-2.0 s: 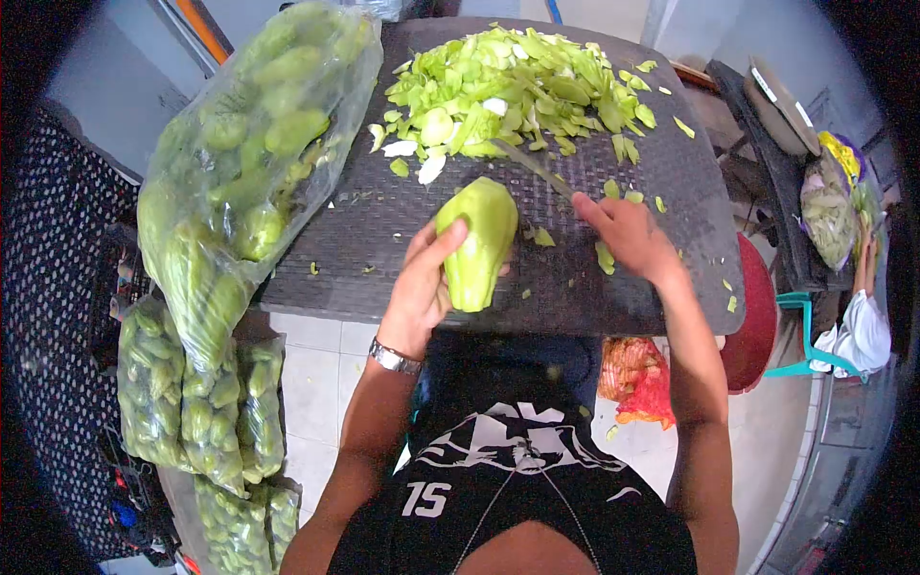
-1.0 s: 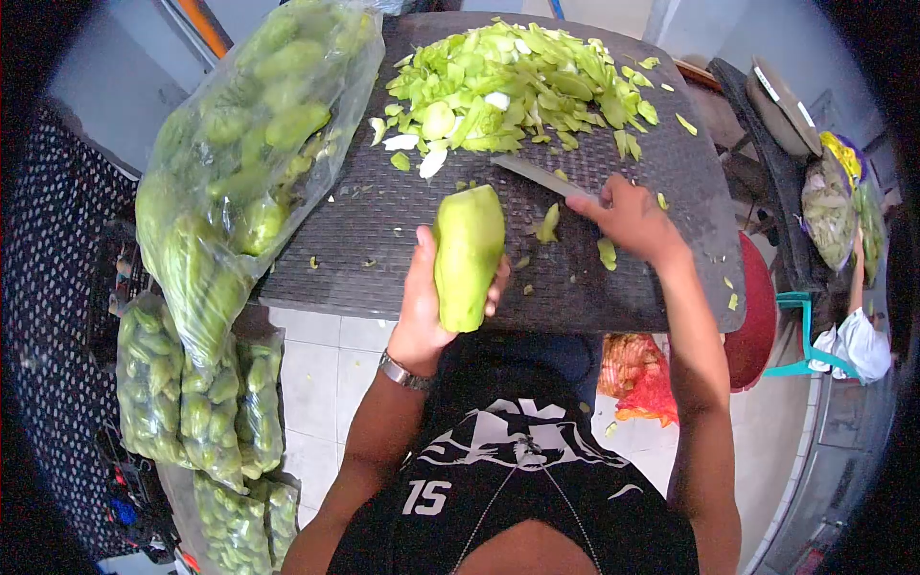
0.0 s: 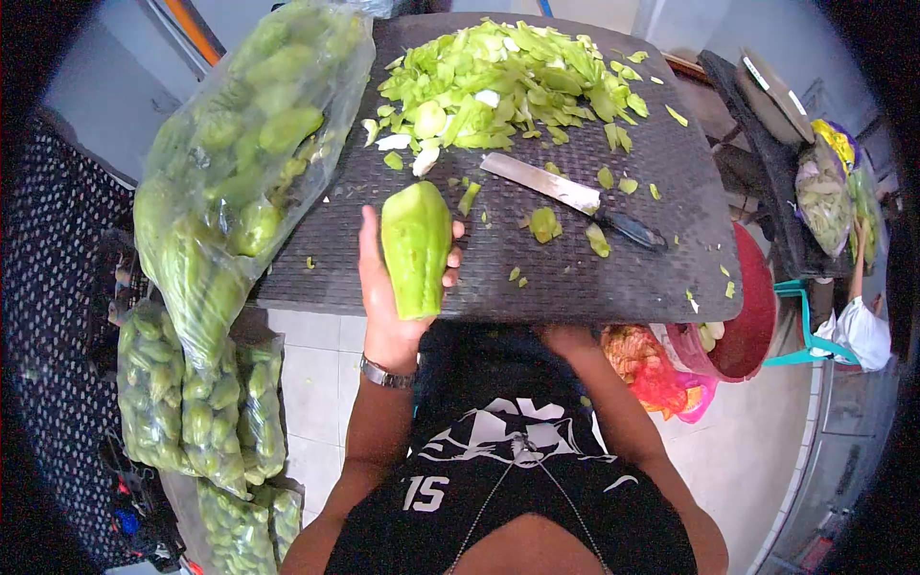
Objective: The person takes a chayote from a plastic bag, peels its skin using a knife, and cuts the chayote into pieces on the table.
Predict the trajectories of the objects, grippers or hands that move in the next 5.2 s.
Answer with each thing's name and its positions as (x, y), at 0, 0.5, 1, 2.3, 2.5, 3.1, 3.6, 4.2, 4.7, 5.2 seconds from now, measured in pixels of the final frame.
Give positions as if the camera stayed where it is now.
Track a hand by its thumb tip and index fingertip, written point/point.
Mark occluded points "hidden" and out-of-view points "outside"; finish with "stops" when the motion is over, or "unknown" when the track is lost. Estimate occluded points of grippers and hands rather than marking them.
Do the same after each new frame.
green chayote: (417, 247) (444, 253) (461, 250) (459, 234) (447, 231) (456, 231) (475, 250) (482, 252) (498, 247) (482, 229)
broad knife with black handle: (571, 196) (571, 196) (571, 196) (572, 183) (570, 176) (607, 170) (489, 263) (472, 320) (486, 271) (498, 244)
left hand: (360, 210)/(438, 203) (405, 218)/(458, 212) (419, 223)/(458, 210) (394, 228)/(447, 207) (383, 214)/(453, 199) (408, 223)/(465, 208) (445, 227)/(492, 224) (450, 235)/(496, 236) (461, 225)/(508, 223) (441, 204)/(493, 199)
right hand: (531, 310)/(536, 283) (556, 342)/(555, 330) (568, 344)/(563, 330) (596, 222)/(612, 203) (590, 216)/(594, 225) (572, 214)/(570, 225) (511, 298)/(548, 250) (491, 348)/(524, 287) (520, 290)/(558, 252) (526, 266)/(557, 228)

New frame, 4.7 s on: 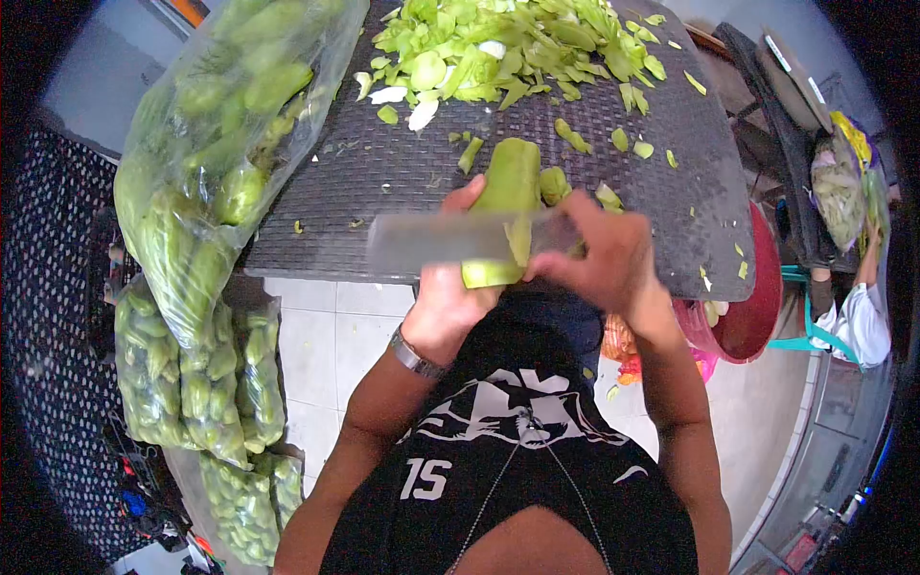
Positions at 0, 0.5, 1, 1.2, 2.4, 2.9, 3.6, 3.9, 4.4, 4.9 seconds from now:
green chayote: (503, 210) (486, 189) (481, 190) (482, 165) (496, 139) (502, 36) (506, 44) (514, 38) (519, 49) (516, 70)
broad knife with black handle: (489, 237) (503, 207) (565, 115) (560, 111) (574, 62) (496, 71) (493, 79) (510, 64) (517, 65) (558, 35)
left hand: (461, 184)/(514, 183) (439, 161)/(498, 156) (441, 146)/(506, 148) (445, 130)/(498, 134) (468, 102)/(514, 110) (470, 9)/(520, 28) (470, 20)/(513, 30) (473, 18)/(521, 29) (481, 31)/(528, 43) (482, 29)/(537, 46)
right hand: (526, 259)/(569, 217) (534, 232)/(569, 191) (580, 141)/(609, 153) (574, 139)/(591, 168) (600, 85)/(612, 123) (523, 105)/(560, 78) (519, 104)/(556, 80) (538, 93)/(574, 74) (544, 90)/(572, 75) (581, 61)/(599, 62)

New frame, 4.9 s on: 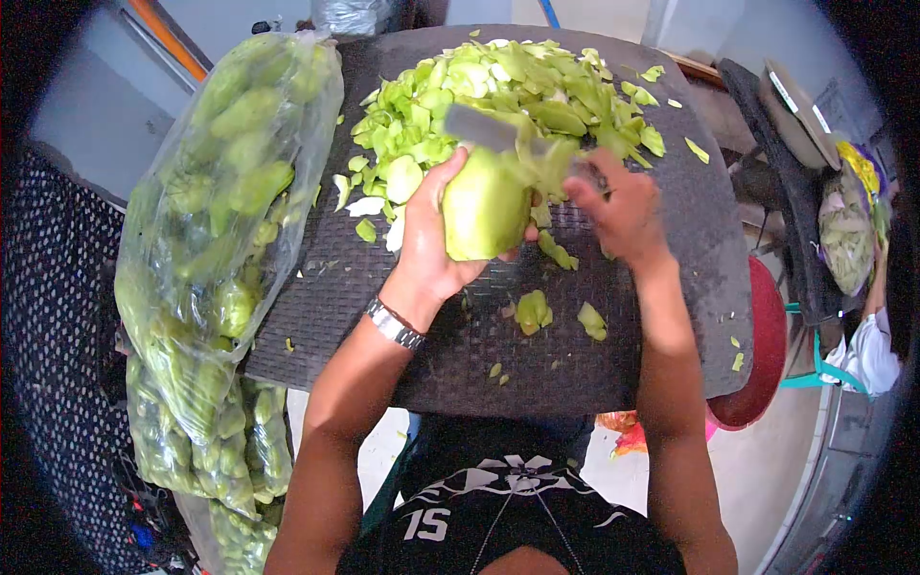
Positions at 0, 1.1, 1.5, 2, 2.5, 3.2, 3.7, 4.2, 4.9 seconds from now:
green chayote: (487, 200) (459, 177) (456, 179) (467, 199) (478, 185) (489, 198) (493, 196) (487, 191) (476, 178)
broad knife with black handle: (535, 149) (447, 231) (467, 218) (535, 159) (469, 219) (531, 144) (511, 184) (589, 122) (482, 212)
left hand: (446, 154)/(512, 162) (425, 149)/(470, 150) (421, 154)/(468, 149) (443, 151)/(488, 160) (444, 148)/(493, 154) (458, 149)/(515, 156) (455, 151)/(509, 168) (456, 145)/(518, 158) (444, 148)/(491, 151)
right hand: (561, 182)/(585, 168) (477, 262)/(516, 222) (495, 247)/(537, 210) (551, 187)/(583, 183) (499, 246)/(538, 213) (556, 179)/(579, 182) (539, 212)/(577, 183) (608, 154)/(627, 166) (509, 237)/(553, 204)

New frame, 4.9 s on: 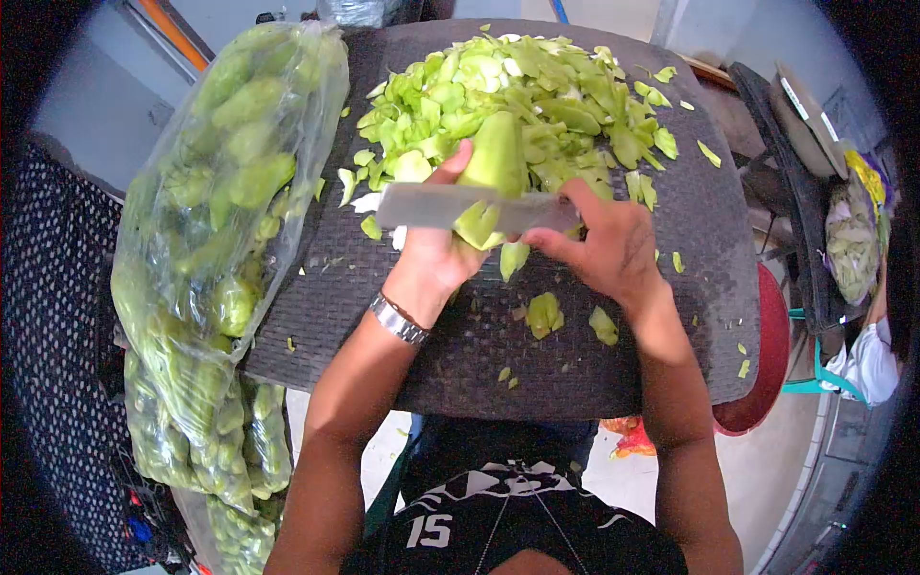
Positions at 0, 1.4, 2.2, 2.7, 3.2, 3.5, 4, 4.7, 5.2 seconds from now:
green chayote: (490, 175) (503, 200) (489, 175) (494, 184) (494, 195) (510, 198) (485, 173) (486, 195) (499, 188)
broad knife with black handle: (496, 211) (548, 168) (474, 237) (494, 210) (526, 170) (591, 127) (472, 242) (558, 151) (480, 218)
left hand: (458, 143)/(506, 148) (470, 152)/(526, 165) (455, 145)/(506, 146) (462, 147)/(509, 152) (465, 143)/(511, 159) (484, 149)/(531, 173) (453, 141)/(500, 153) (460, 150)/(508, 158) (466, 155)/(513, 159)
right hand: (525, 238)/(570, 205) (576, 195)/(601, 177) (503, 267)/(549, 224) (526, 234)/(563, 201) (552, 208)/(583, 189) (610, 163)/(634, 169) (508, 262)/(544, 223) (577, 179)/(605, 183) (509, 250)/(551, 220)

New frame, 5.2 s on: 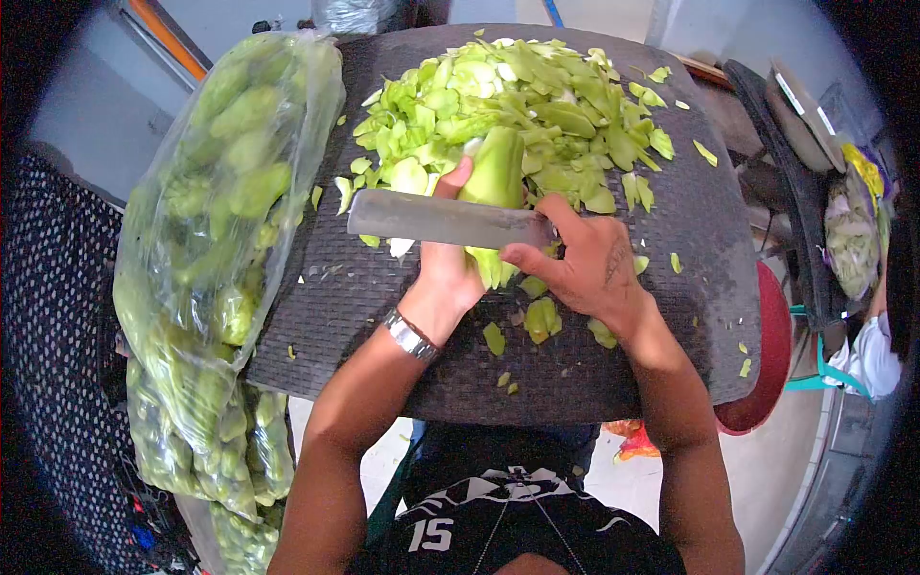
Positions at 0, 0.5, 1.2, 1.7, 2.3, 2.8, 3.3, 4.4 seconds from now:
green chayote: (493, 194) (499, 205) (502, 211) (499, 207) (470, 194) (452, 187) (488, 197) (475, 195)
broad knife with black handle: (474, 224) (490, 207) (512, 188) (514, 191) (624, 123) (488, 177) (586, 129) (472, 255)
left hand: (460, 162)/(507, 164) (462, 163)/(516, 173) (464, 170)/(507, 175) (470, 164)/(506, 174) (450, 150)/(487, 159) (416, 149)/(457, 138) (460, 154)/(502, 155) (449, 158)/(485, 160)
right hand: (504, 256)/(546, 225) (523, 235)/(559, 207) (549, 218)/(580, 196) (544, 219)/(580, 201) (614, 154)/(577, 201) (498, 258)/(532, 232) (570, 191)/(600, 175) (495, 284)/(542, 233)

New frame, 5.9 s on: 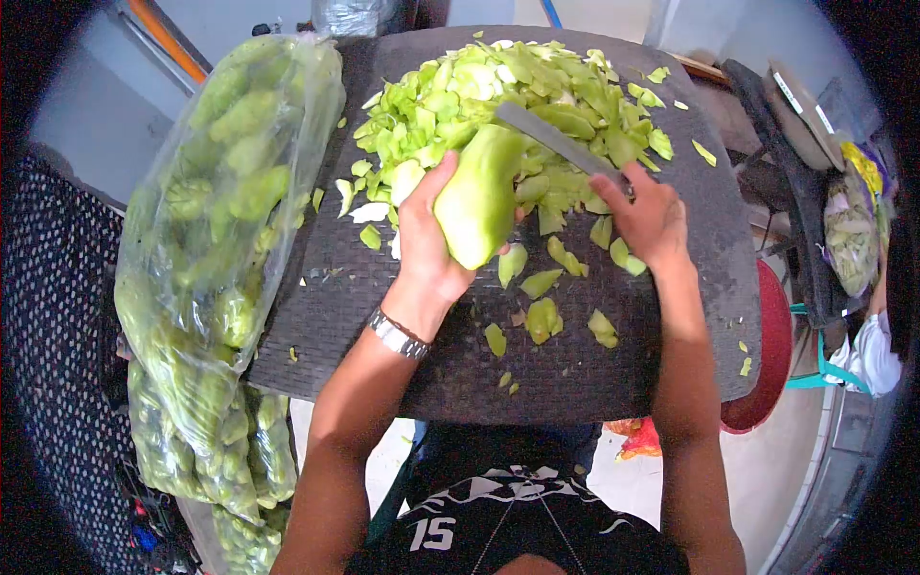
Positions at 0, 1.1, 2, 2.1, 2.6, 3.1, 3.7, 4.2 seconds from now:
green chayote: (477, 197) (499, 216) (486, 200) (480, 196) (481, 199) stops
broad knife with black handle: (572, 151) (529, 185) (615, 128) (588, 144) (468, 268) stops
left hand: (446, 155)/(494, 157) (453, 180)/(507, 178) (449, 159)/(503, 159) (446, 158)/(489, 153) (452, 166)/(493, 167) (451, 163)/(492, 164) (457, 167)/(496, 172) (459, 169)/(496, 171)
right hand: (583, 186)/(619, 190) (551, 216)/(594, 192) (633, 157)/(652, 190) (609, 167)/(631, 196) (490, 299)/(527, 218) (488, 301)/(527, 225) stops

